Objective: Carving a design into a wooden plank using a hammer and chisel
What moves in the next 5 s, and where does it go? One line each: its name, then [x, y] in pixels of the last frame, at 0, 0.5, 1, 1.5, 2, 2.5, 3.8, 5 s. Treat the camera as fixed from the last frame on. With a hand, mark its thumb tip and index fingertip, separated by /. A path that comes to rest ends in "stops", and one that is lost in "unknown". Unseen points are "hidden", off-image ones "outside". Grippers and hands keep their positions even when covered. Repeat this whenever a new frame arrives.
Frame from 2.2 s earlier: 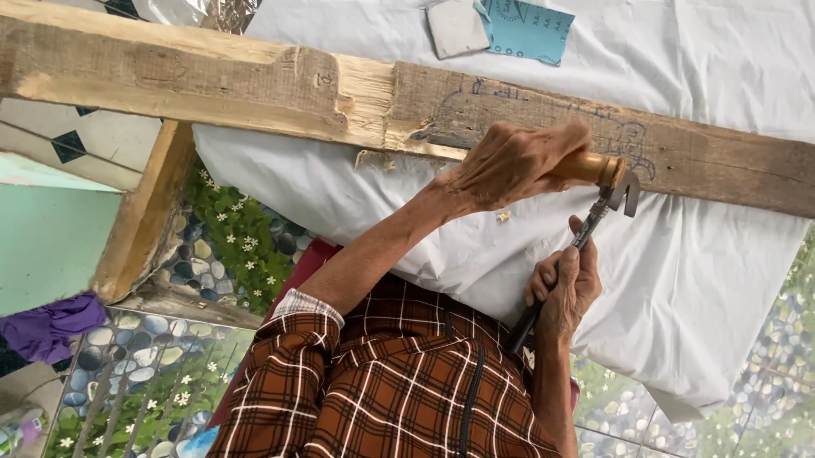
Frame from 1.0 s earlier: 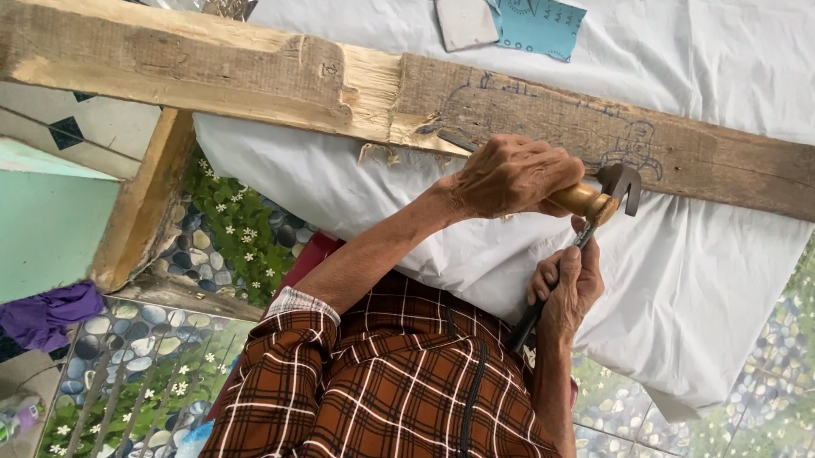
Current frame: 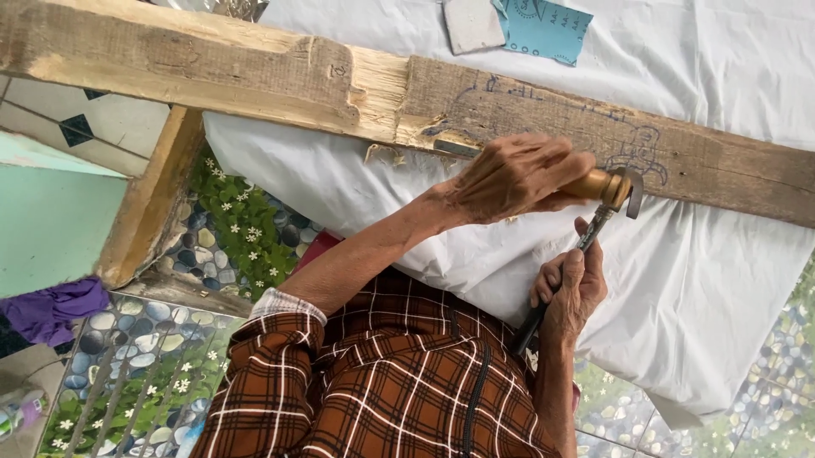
claw hammer with black grip: [586, 240] [585, 239] [621, 228] [679, 235] [607, 227] [639, 238] [626, 235] [611, 232]
wood-handled chisel: [537, 172] [536, 154] [531, 150] [526, 152] [525, 151] [522, 152] [512, 143] [507, 140]
left hand: [592, 194]/[579, 173] [576, 180]/[577, 153] [571, 171]/[558, 148] [571, 176]/[557, 149] [568, 173]/[561, 150] [563, 173]/[567, 141] [556, 160]/[560, 133] [549, 162]/[553, 127]
right hand: [580, 249]/[578, 222] [580, 249]/[577, 220] [610, 244]/[603, 214] [657, 249]/[649, 226] [598, 239]/[582, 244] [618, 254]/[614, 225] [616, 251]/[609, 220] [592, 245]/[577, 234]

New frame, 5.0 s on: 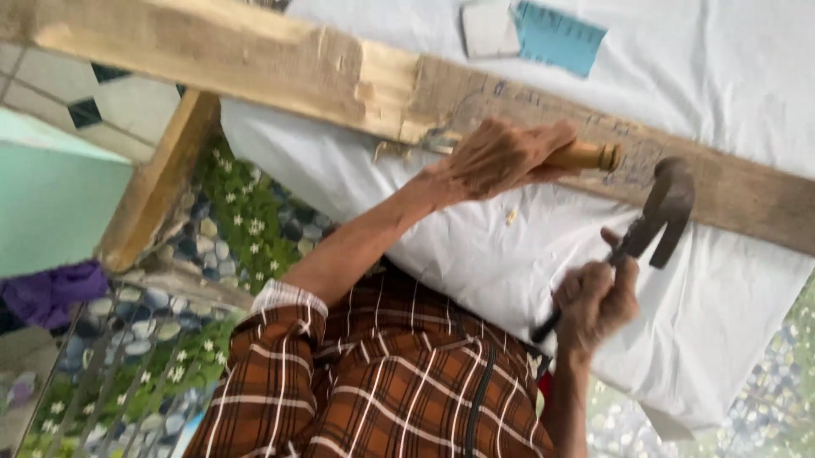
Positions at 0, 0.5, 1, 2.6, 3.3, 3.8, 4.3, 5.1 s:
claw hammer with black grip: [624, 247] [605, 250] [651, 266] [590, 266] [600, 268] [598, 263] [601, 265] [593, 251]
wood-handled chisel: [525, 151] [527, 153] [501, 134] hidden [340, 87] [350, 97] [342, 103] [344, 93]
left hand: [565, 175]/[571, 141] [575, 167]/[559, 150] [535, 153]/[536, 133] unknown
right hand: [604, 259]/[590, 247] [590, 261]/[589, 236] [632, 278]/[635, 247] [571, 261]/[584, 252] [583, 265]/[593, 258] [582, 263]/[598, 251] [585, 264]/[597, 254] [595, 254]/[600, 249]

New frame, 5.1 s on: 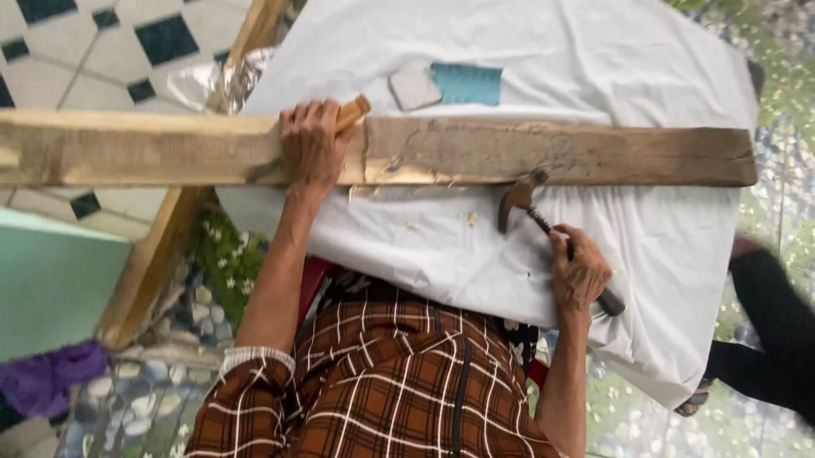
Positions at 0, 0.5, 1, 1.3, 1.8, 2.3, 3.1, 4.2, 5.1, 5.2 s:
claw hammer with black grip: [550, 230] [548, 232] [548, 232] [548, 232] [548, 232] [548, 232] [546, 231] [545, 229] [543, 206] [558, 166]
wood-handled chisel: [315, 136] [314, 137] [313, 135] [313, 136] [315, 134] [358, 101] [339, 105] [359, 107] [379, 122] [383, 120]
left hand: [355, 129]/[335, 119] [357, 121]/[336, 109] [362, 119]/[334, 107] [360, 123]/[335, 105] [360, 123]/[336, 105] [383, 109]/[390, 93] [340, 87]/[345, 80] [382, 101]/[349, 62] [409, 120]/[399, 105] [412, 120]/[402, 104]
right hand: [554, 234]/[558, 230] [424, 181]/[424, 175] [374, 169]/[384, 166] [378, 190]/[390, 189] [411, 186]/[399, 191] [471, 209]/[453, 201] [530, 229]/[538, 207] [527, 226]/[538, 203] [546, 202]/[546, 204] [558, 171]/[555, 169]

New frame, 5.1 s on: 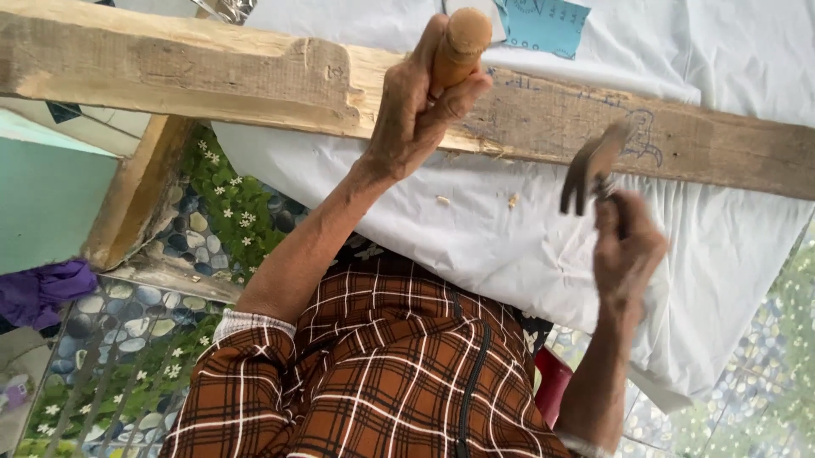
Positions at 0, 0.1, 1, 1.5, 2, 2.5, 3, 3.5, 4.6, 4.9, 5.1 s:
claw hammer with black grip: [607, 204] [656, 168] [672, 58] [576, 182] [571, 237] [564, 238] [791, 132] [619, 74] [566, 252] stops
wood-handled chisel: [443, 79] [449, 77] [463, 88] [464, 34] [431, 50] [428, 42] [491, 68] [489, 65] [461, 38] [428, 73] [383, 132]
left hand: [487, 84]/[474, 57] [490, 85]/[478, 56] [488, 78]/[476, 85] [498, 25]/outside [456, 11]/[443, 55] [457, 27]/[456, 20] [535, 67]/[515, 59] [518, 69]/[506, 59] [488, 26]/[497, 10] [475, 59]/[459, 45] [428, 148]/[409, 111]
right hand: [612, 200]/[609, 200] [649, 173]/[645, 169] [620, 80]/[627, 27] [568, 183]/[563, 175] [560, 232]/[563, 216] [553, 232]/[559, 218] [776, 140]/[752, 129] [598, 89]/[583, 77] [549, 237]/[554, 219] stops

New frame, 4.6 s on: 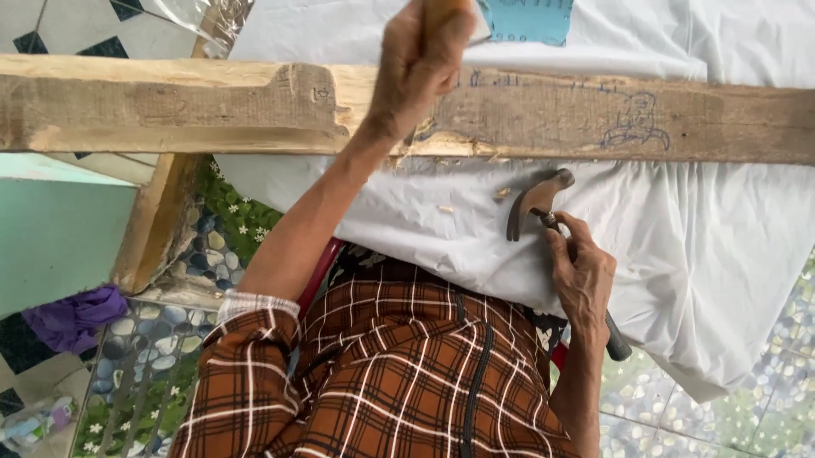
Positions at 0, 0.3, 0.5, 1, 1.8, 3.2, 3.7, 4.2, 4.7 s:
wood-handled chisel: [433, 45] [406, 82] [371, 143] [377, 135] [360, 64] [377, 68] [365, 60] [404, 61] [427, 85]
left hand: [456, 30]/[468, 11] [450, 63]/[435, 50] [418, 154]/[394, 120] [422, 149]/[403, 119] [364, 23]/[365, 43] [388, 47]/[358, 9] [370, 17]/[372, 33] [431, 51]/[424, 23] [456, 82]/[445, 65]

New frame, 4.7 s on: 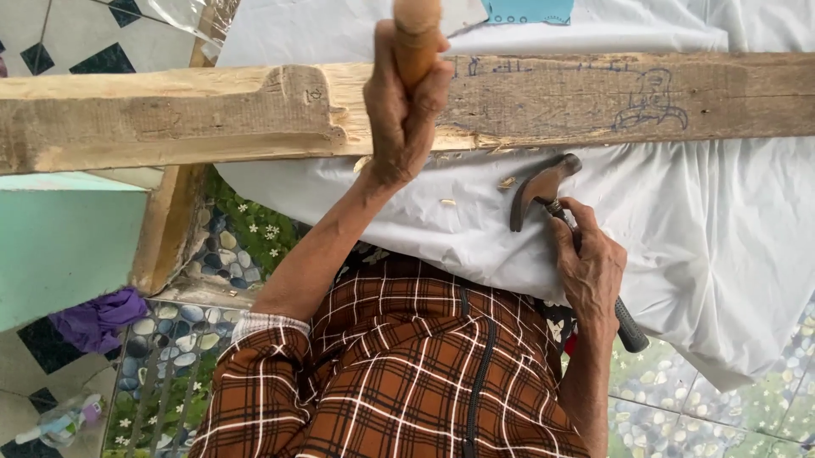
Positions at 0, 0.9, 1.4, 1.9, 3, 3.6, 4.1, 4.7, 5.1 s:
claw hammer with black grip: [576, 238] [699, 27] [608, 170] [593, 237] outside [575, 213] [570, 245] stops
wood-handled chisel: [413, 70] [466, 80] [435, 26] [375, 46] [453, 52] [403, 27] [374, 40] [349, 42] [303, 43]
left hand: [443, 65]/[431, 47] [498, 76]/[481, 71] [463, 8]/outside [392, 33]/outside [491, 41]/[470, 43] outside/[414, 25] outside outside/[353, 12] outside
right hand: [554, 221]/[562, 203] [665, 31]/[658, 21] [601, 170]/[594, 155] [583, 233]/[585, 214] outside [547, 216]/[551, 188] [539, 233]/[550, 212] [411, 150]/[413, 140] [410, 146]/[404, 144]

